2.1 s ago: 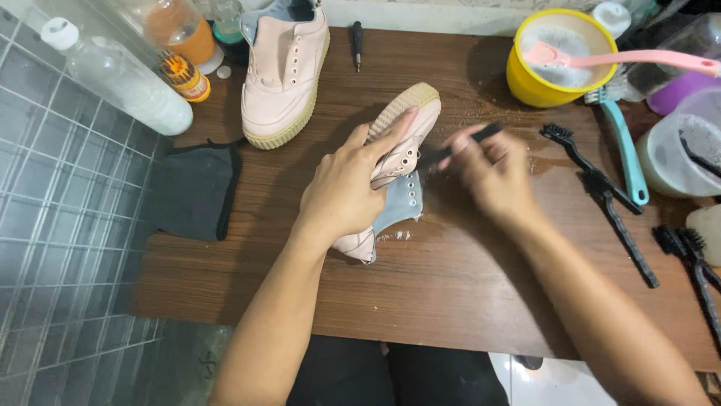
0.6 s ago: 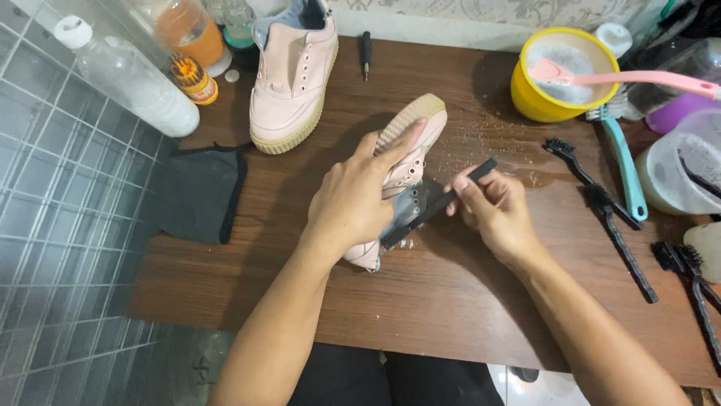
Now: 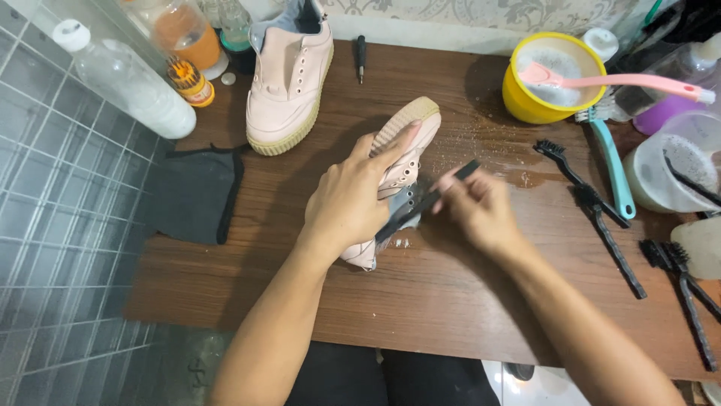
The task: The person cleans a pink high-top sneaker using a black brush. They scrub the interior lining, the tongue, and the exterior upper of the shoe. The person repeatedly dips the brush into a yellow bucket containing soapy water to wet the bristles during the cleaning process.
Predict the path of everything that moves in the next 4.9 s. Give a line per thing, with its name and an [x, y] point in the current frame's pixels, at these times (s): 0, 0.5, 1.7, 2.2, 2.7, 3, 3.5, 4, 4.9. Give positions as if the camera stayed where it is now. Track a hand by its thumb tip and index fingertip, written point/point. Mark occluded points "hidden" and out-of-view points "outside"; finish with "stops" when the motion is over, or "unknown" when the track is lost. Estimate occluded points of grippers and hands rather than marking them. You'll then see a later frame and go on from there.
black cleaning brush: [428, 201] [424, 207] [451, 189] [442, 181] [459, 169] [479, 151] [462, 170] [431, 188] [454, 182]
right hand: [430, 182]/[426, 193] [421, 188]/[418, 200] [469, 162]/[464, 173] [451, 161]/[445, 167] [471, 156]/[462, 161] [498, 136]/[487, 144] [476, 154]/[468, 159] [446, 170]/[436, 179] [470, 157]/[468, 170]

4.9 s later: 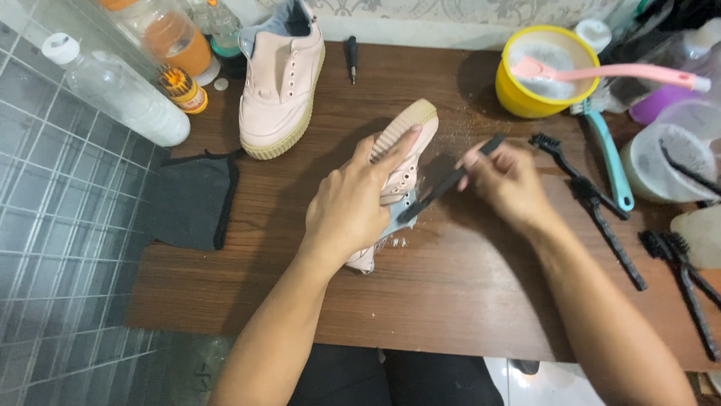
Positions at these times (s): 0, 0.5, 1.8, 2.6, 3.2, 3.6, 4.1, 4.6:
pink high-top sneaker: [390, 184] [390, 183] [390, 183] [375, 187] [405, 196] [404, 194] [427, 199] [398, 180]
black cleaning brush: [451, 179] [450, 186] [443, 170] [508, 183] [487, 221] [487, 224] [532, 156] [559, 141]
left hand: [376, 203]/[413, 134] [375, 204]/[413, 134] [376, 200]/[415, 134] [379, 187]/[389, 112] [409, 162]/[419, 127] [404, 165]/[415, 125] [422, 179]/[439, 138] [395, 163]/[408, 117]
right hand: [466, 153]/[464, 166] [466, 160]/[461, 171] [436, 156]/[433, 166] [528, 185]/[511, 177] [413, 234]/[425, 214] [427, 226]/[429, 209] [507, 136]/[504, 128] [546, 137]/[534, 129]

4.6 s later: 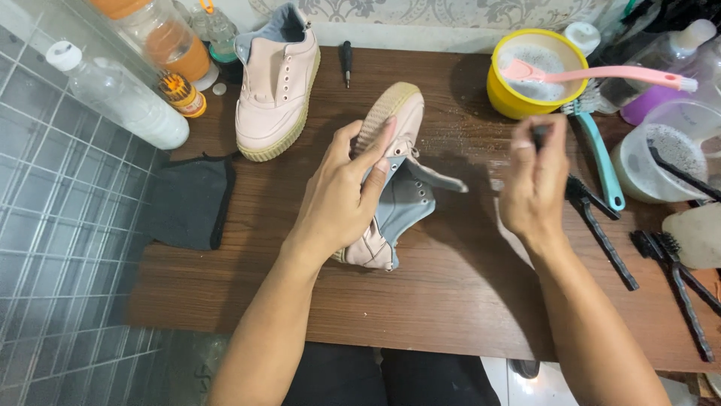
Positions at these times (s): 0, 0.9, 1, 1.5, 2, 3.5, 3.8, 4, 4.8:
pink high-top sneaker: [385, 180] [386, 188] [385, 188] [384, 186] [381, 180] [367, 174] [368, 174] [366, 173] [368, 166]
black cleaning brush: [541, 141] [581, 101] [570, 102] [581, 103] [456, 220] [397, 206] [387, 228] [390, 213] [386, 200]
left hand: [382, 164]/[394, 119] [379, 187]/[427, 178] [375, 183]/[427, 163] [379, 178]/[416, 182] [384, 168]/[427, 152] [358, 160]/[406, 142] [358, 158]/[406, 140] [356, 158]/[403, 140] [356, 152]/[401, 134]
right hand: [528, 138]/[518, 130] [605, 96]/[596, 99] [580, 99]/[576, 97] [583, 99]/[588, 100] [456, 247]/[461, 224] [384, 237]/[391, 217] [381, 245]/[387, 230] [383, 240]/[389, 228] [378, 238]/[388, 229]

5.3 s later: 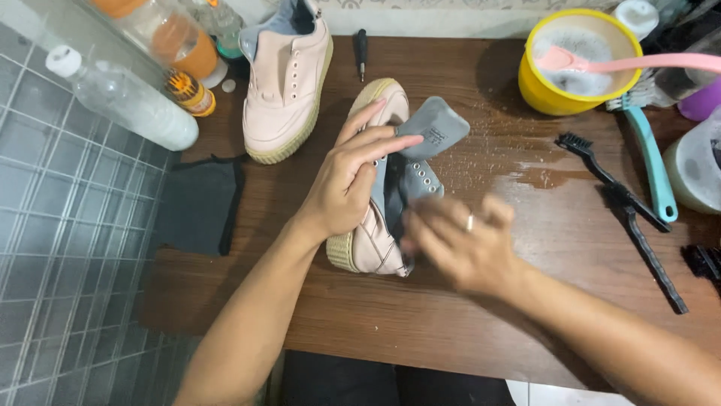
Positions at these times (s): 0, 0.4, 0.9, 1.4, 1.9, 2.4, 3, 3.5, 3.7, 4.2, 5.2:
black cleaning brush: [410, 220] [403, 273] [404, 226] [403, 215] [407, 195] [404, 203] [409, 202] [414, 195] [410, 222] [407, 192] [412, 252]
left hand: [365, 160]/[414, 141] [366, 162]/[414, 140] [373, 167]/[423, 140] stops
right hand: [401, 257]/[408, 241] [398, 282]/[404, 252] [411, 240]/[412, 226] [406, 250]/[411, 223] [416, 202]/[405, 192] [410, 237]/[407, 215] [411, 237]/[408, 211] [413, 224]/[411, 196] [407, 254]/[410, 228] [414, 214]/[407, 200] [407, 281]/[412, 252]

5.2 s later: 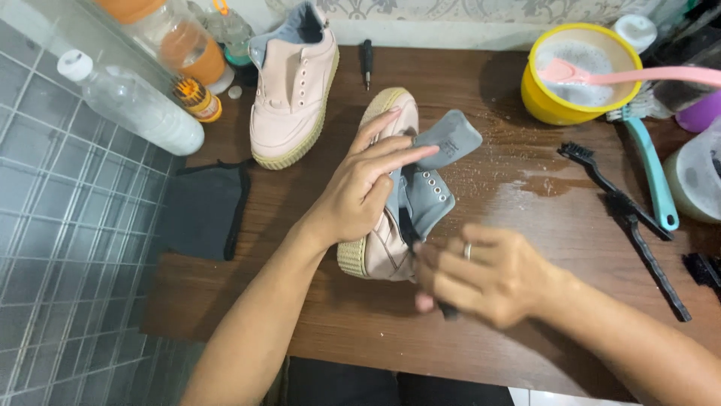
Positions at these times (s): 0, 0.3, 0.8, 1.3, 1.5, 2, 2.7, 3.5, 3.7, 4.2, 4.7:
pink high-top sneaker: [389, 186] [388, 185] [387, 187] [388, 186] [385, 184] [389, 188] [391, 186] [396, 188] [393, 181] [379, 122] [379, 128]
black cleaning brush: [421, 259] [421, 249] [422, 264] [423, 224] [426, 245] [430, 255] [487, 185] [676, 61] [638, 72] [638, 62] [503, 150]
left hand: [380, 175]/[432, 149] [380, 174]/[431, 149] [382, 176]/[432, 151] [382, 174]/[436, 151] [382, 176]/[431, 151] [382, 175]/[433, 152] [385, 173]/[435, 151] [399, 178]/[352, 150] [387, 166]/[384, 171] [370, 173]/[367, 108] [365, 165]/[367, 104]
right hand: [416, 288]/[421, 259] [418, 275]/[420, 253] [417, 293]/[424, 263] [425, 271]/[431, 242] [422, 302]/[436, 272] [438, 286]/[444, 274] [508, 177]/[496, 200] outside/[694, 51] [679, 37]/[651, 61] outside/[697, 50] [495, 152]/[491, 152]

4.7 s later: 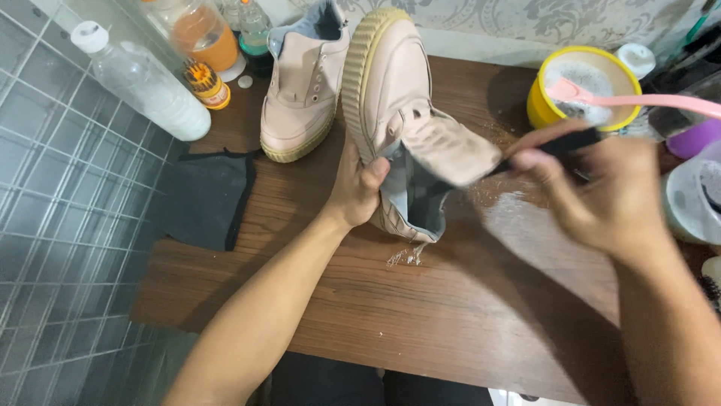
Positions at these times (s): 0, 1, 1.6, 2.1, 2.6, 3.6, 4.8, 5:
pink high-top sneaker: [397, 130] [406, 142] [427, 163] [454, 191] [444, 176] [406, 154] [417, 155] [413, 156]
black cleaning brush: [518, 160] [578, 147] [569, 176] [542, 207] [535, 201] [495, 183] [490, 182] [501, 174]
left hand: [383, 164]/[384, 105] [376, 179]/[407, 120] [411, 229]/[424, 141] [473, 291]/[486, 77] [457, 179]/[457, 70] [389, 138]/[373, 35] [410, 151]/[387, 42] [406, 149]/[383, 43]
right hand: [511, 161]/[506, 161] [577, 142]/[566, 142] [574, 174]/[552, 186] [536, 215]/[533, 196] [544, 200]/[544, 186] [494, 188]/[517, 181] [488, 178]/[496, 177] [502, 180]/[502, 179]

